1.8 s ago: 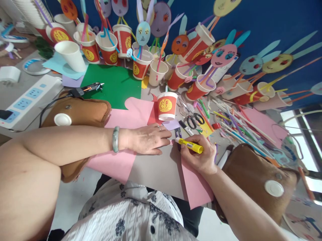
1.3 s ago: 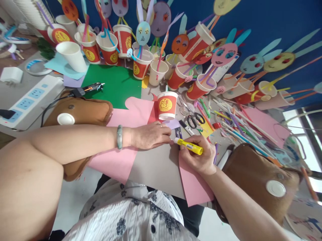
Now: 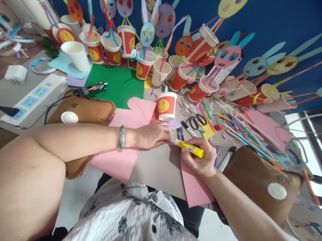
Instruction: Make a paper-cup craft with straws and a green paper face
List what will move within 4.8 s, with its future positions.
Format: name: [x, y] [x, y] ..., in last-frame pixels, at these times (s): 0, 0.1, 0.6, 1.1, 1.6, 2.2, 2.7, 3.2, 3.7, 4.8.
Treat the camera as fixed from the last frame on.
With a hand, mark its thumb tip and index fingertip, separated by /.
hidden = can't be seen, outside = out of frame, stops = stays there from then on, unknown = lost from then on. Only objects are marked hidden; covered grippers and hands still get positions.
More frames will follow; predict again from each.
yellow glue stick: [191, 148] [191, 148] [193, 144] [196, 143] [190, 144] [186, 143] [186, 143] [191, 141] [185, 142] [188, 141]
left hand: [170, 142]/[171, 145] [169, 143]/[172, 145] [167, 156]/[176, 147] [167, 159]/[177, 145] [164, 159]/[168, 144] stops
right hand: [182, 146]/[186, 144] [183, 145]/[186, 144] [186, 141]/[189, 141] [188, 140]/[192, 140] [184, 142]/[186, 141] [180, 142]/[182, 142] [178, 141]/[181, 141] [183, 138]/[186, 139] [178, 140]/[181, 140] [179, 139]/[183, 139]

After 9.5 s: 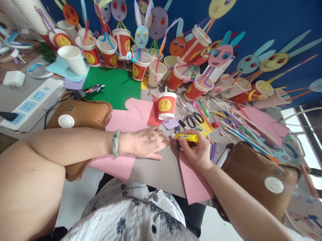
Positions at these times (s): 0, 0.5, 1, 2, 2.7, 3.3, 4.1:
yellow glue stick: [186, 137] [184, 139] [182, 138] [185, 139] [206, 128] [221, 120] [214, 125]
left hand: [161, 160]/[168, 142] [162, 160]/[167, 142] [162, 159]/[166, 143] [161, 159]/[168, 143] [166, 152]/[165, 144] [169, 145]/[165, 144] [170, 142]/[167, 143]

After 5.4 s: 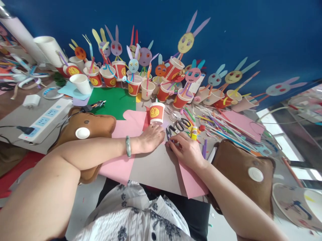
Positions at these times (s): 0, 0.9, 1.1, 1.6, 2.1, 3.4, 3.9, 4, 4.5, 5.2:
small pink paper cutout: hidden [172, 140] [173, 142] [171, 141] [171, 142] [169, 145] stops
left hand: [164, 137]/[162, 139] [170, 136]/[168, 138] [170, 140]/[168, 140] [169, 140]/[167, 141] [168, 140]/[167, 143] [166, 144]/[165, 145] [167, 146]/[164, 146] [166, 145]/[164, 146] stops
right hand: [171, 141]/[170, 141] [171, 140]/[171, 142] [171, 141]/[172, 144] [171, 141]/[173, 147] [171, 142]/[173, 148] [168, 145]/[172, 151] [168, 146]/[171, 151] [167, 146]/[172, 152] stops

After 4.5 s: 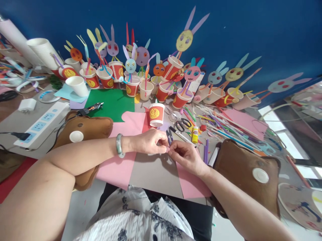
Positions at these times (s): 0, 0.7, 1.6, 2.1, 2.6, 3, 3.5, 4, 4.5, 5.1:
red paper cup with straws: [156, 114] [156, 114] [156, 114] [156, 114] [157, 114] [157, 113] [163, 118] [165, 126] [168, 131] [168, 134]
small pink paper cutout: [168, 149] [168, 148] [168, 149] [169, 148] [170, 143] [171, 140] [173, 138] [172, 140] [173, 142] [175, 144]
left hand: [166, 150]/[164, 149] [164, 149]/[164, 150] [168, 150]/[163, 150] [168, 151]/[164, 149] [162, 118]/[156, 107] [162, 116]/[152, 103] [161, 118]/[152, 104] [166, 136]/[166, 126] [170, 145]/[172, 128] [162, 147]/[174, 119]
right hand: [166, 151]/[172, 156] [166, 151]/[172, 156] [168, 148]/[172, 154] [169, 147]/[172, 153] [171, 142]/[173, 147] [172, 141]/[173, 145] [174, 138]/[174, 143] [173, 139]/[173, 145] [173, 142]/[175, 148] [175, 144]/[175, 148]

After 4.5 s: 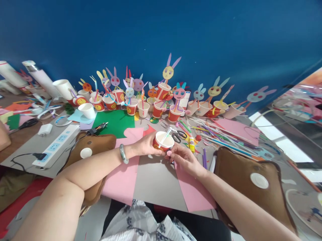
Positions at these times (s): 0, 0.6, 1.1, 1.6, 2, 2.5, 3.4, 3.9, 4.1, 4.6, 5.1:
red paper cup with straws: [163, 143] [163, 145] [162, 142] [163, 141] [162, 145] [160, 147] [157, 150] [158, 156] stops
small pink paper cutout: [169, 153] [171, 154] [175, 153] [176, 152] [175, 153] [174, 154] [175, 153] [174, 150] [175, 147] stops
left hand: [167, 156]/[168, 140] [160, 158]/[169, 132] [165, 156]/[162, 135] [165, 147]/[164, 127] [166, 157]/[163, 132] [165, 155]/[164, 136] [163, 159]/[166, 138] [164, 154]/[166, 143] [165, 153]/[167, 145] [167, 151]/[169, 150] [166, 152]/[170, 149]
right hand: [169, 153]/[172, 159] [171, 154]/[172, 158] [174, 152]/[175, 156] [175, 151]/[176, 154] [175, 152]/[176, 156] [174, 154]/[174, 157] [174, 152]/[175, 155] [176, 147]/[176, 150] [177, 150]/[175, 151] [175, 154]/[171, 154] [175, 152]/[173, 153]

